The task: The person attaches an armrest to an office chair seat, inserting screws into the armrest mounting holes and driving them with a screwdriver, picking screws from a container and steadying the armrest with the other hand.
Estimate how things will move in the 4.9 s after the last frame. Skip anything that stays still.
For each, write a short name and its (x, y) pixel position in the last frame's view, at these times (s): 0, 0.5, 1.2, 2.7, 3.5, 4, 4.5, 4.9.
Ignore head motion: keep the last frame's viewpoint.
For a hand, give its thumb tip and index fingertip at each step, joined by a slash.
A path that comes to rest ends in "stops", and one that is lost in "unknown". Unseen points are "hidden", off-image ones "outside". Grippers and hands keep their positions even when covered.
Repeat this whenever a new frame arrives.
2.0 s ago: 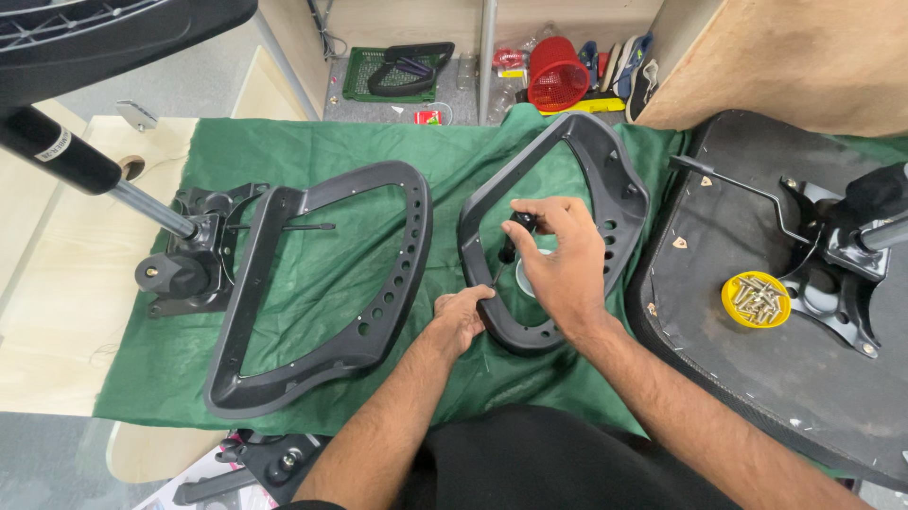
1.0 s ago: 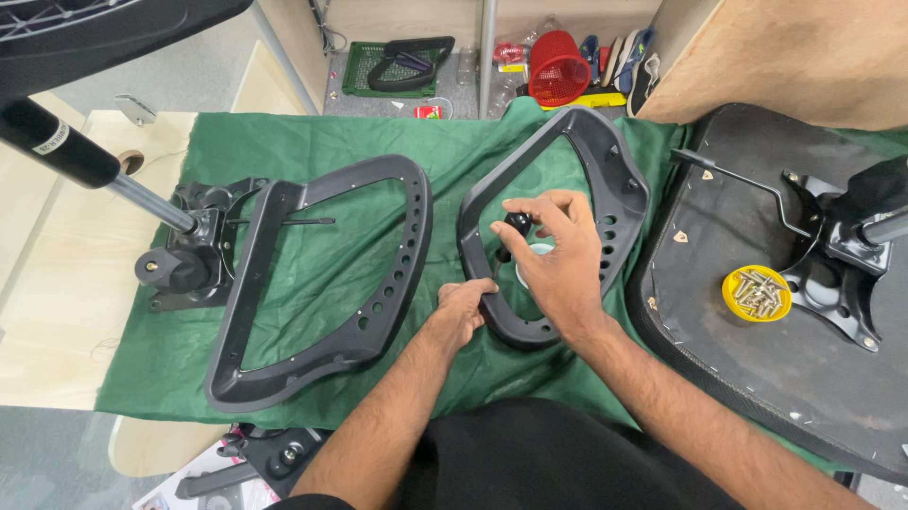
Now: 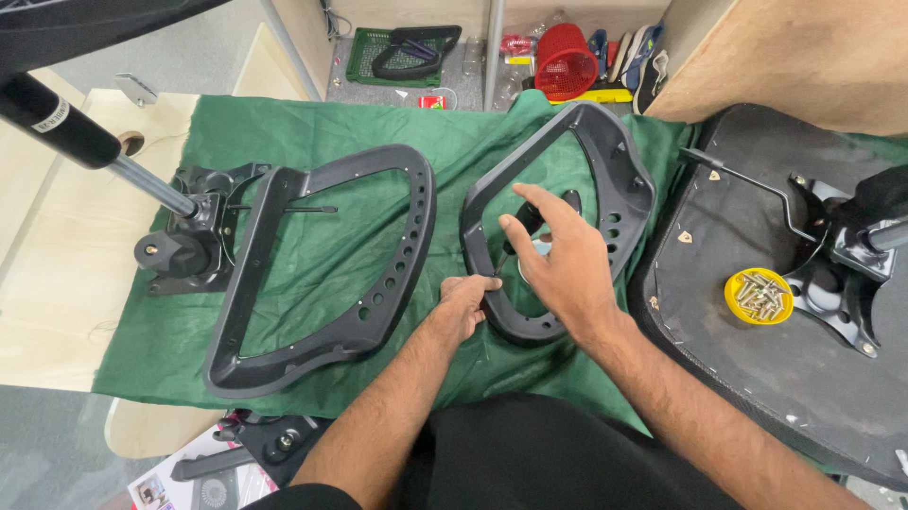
black-handled screwdriver: (522, 227) (516, 249) (510, 243) (519, 248) (521, 241) (518, 241) stops
right hand: (509, 223)/(521, 188) (538, 262)/(509, 245) (522, 250)/(510, 239) (519, 227)/(538, 239) (530, 243)/(532, 238) (523, 227)/(533, 233) (520, 229)/(533, 242) (507, 252)/(541, 245)

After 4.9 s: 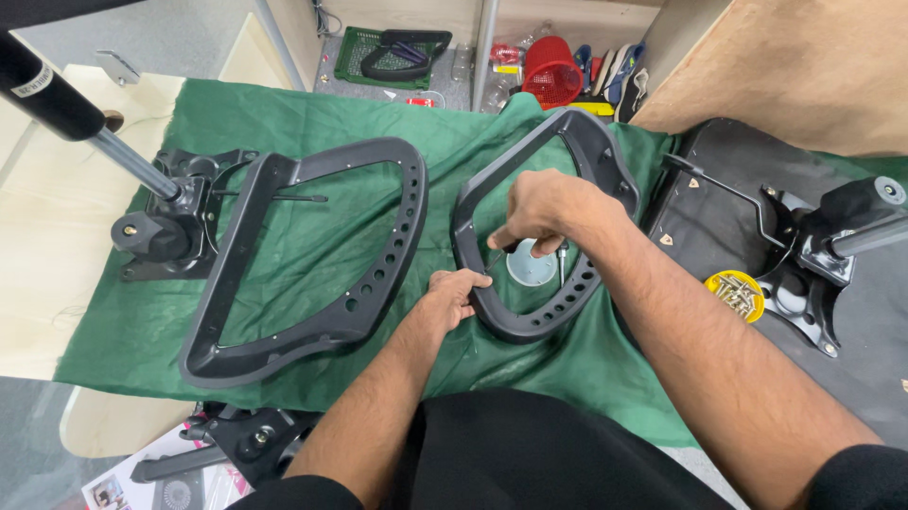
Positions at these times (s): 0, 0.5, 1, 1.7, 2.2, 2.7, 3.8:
black-handled screwdriver: (512, 242) (512, 238) (516, 232) (520, 229) (536, 217) (552, 244) (598, 212)
black plastic loop armrest with holes: (614, 186) (614, 185) (603, 169) (602, 167) (610, 165) (625, 191) (618, 174)
left hand: (487, 279)/(482, 277) (486, 281)/(481, 279) (487, 282)/(481, 279) (485, 280)/(480, 278) (487, 284)/(470, 295) (481, 272)/(485, 265) (520, 255)/(512, 254)
right hand: (503, 247)/(535, 242) (508, 229)/(549, 233) (526, 247)/(523, 226) (540, 234)/(524, 216) (552, 230)/(539, 208) (551, 254)/(556, 239) (598, 221)/(606, 209)

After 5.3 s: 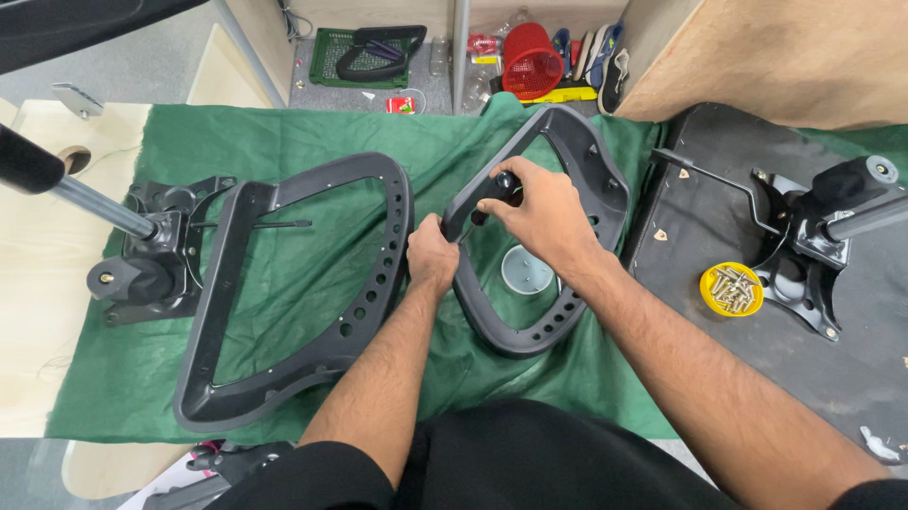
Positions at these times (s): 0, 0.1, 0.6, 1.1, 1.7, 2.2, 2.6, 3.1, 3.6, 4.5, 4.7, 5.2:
black-handled screwdriver: (494, 195) (492, 197) (483, 191) (476, 190) (455, 199) (454, 206) (455, 212) (447, 214) (461, 219) stops
right hand: (482, 207)/(499, 180) (481, 208)/(496, 179) (472, 197)/(488, 174) (467, 202)/(476, 173) (449, 207)/(446, 181) (459, 212)/(462, 202) (448, 208)/(476, 194) (458, 229)/(441, 197) (472, 218)/(479, 203) (470, 223)/(463, 217) (455, 217)/(483, 228) (470, 215)/(459, 212)

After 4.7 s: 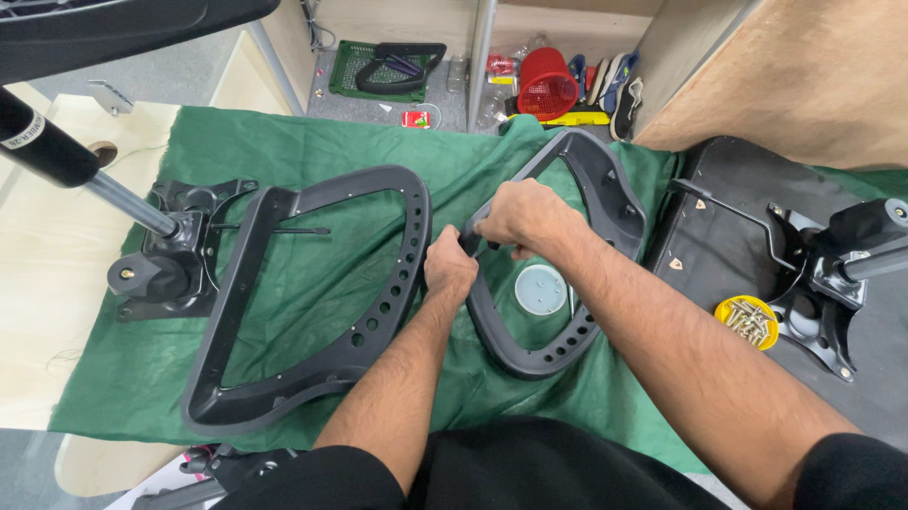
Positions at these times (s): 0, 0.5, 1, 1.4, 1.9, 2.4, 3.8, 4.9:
black-handled screwdriver: (492, 238) (491, 232) (493, 233) (474, 235) (473, 224) (492, 204) (495, 210) (501, 208)
left hand: (464, 261)/(458, 242) (464, 260)/(457, 239) (461, 259)/(456, 241) (466, 260)/(459, 241) (499, 257)/(472, 228) (488, 225)/(483, 205) (507, 221)/(495, 195) (508, 224)/(496, 201)
right hand: (487, 229)/(512, 241) (502, 228)/(491, 225) (508, 232)/(508, 221) (482, 219)/(498, 214) (474, 223)/(465, 198) (480, 201)/(491, 179) (499, 197)/(496, 170) (508, 207)/(506, 175)

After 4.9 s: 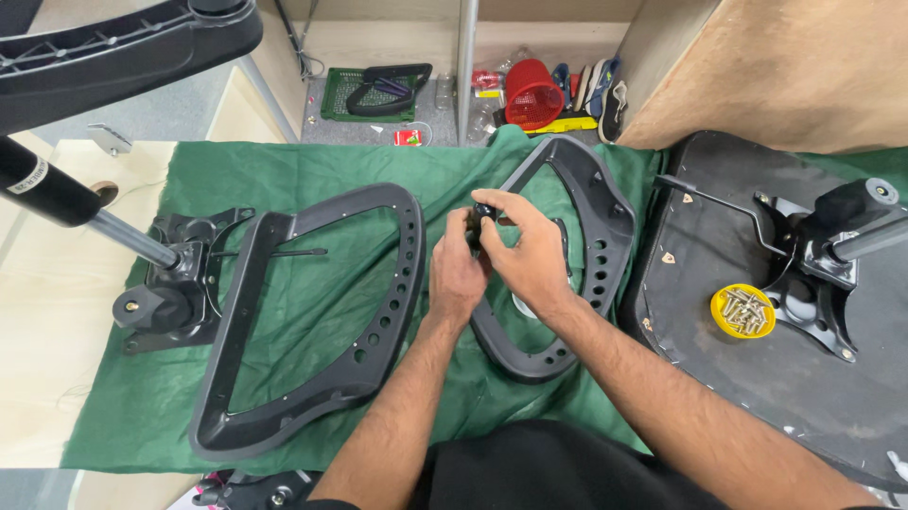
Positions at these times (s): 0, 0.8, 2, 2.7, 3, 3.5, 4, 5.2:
left hand: (488, 237)/(475, 216) (480, 244)/(464, 227) (490, 232)/(473, 210) (492, 231)/(470, 209) (486, 242)/(476, 225) (484, 255)/(474, 235) (482, 258)/(473, 252) (484, 254)/(475, 250)
right hand: (485, 222)/(479, 191) (475, 226)/(474, 206) (480, 225)/(465, 205) (477, 223)/(480, 198) (474, 224)/(482, 197) (481, 220)/(485, 198) (485, 240)/(484, 222) (486, 209)/(508, 222)

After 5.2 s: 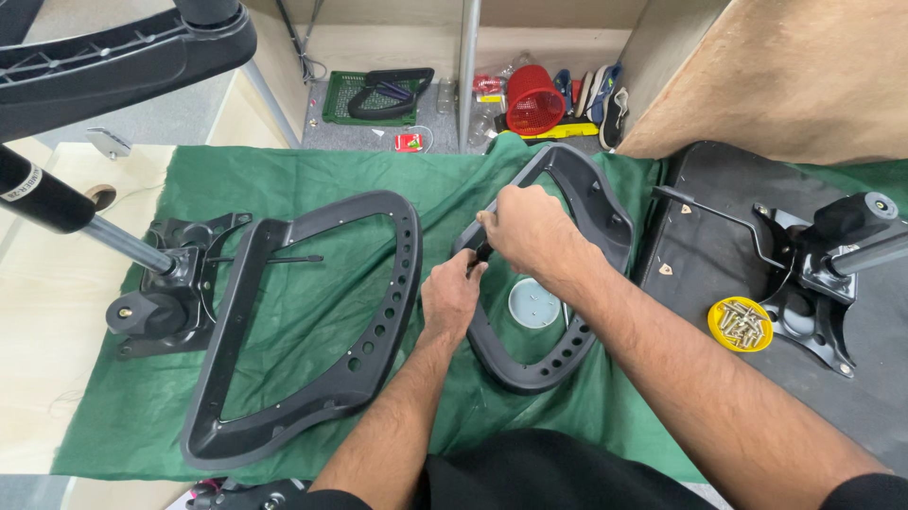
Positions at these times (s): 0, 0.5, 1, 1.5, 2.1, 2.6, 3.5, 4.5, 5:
right hand: (486, 221)/(509, 234) (487, 218)/(513, 219) (487, 237)/(485, 215) (483, 229)/(490, 212) (486, 227)/(503, 223) (491, 241)/(487, 230) (493, 225)/(495, 221) (483, 249)/(475, 225) (488, 245)/(474, 228)

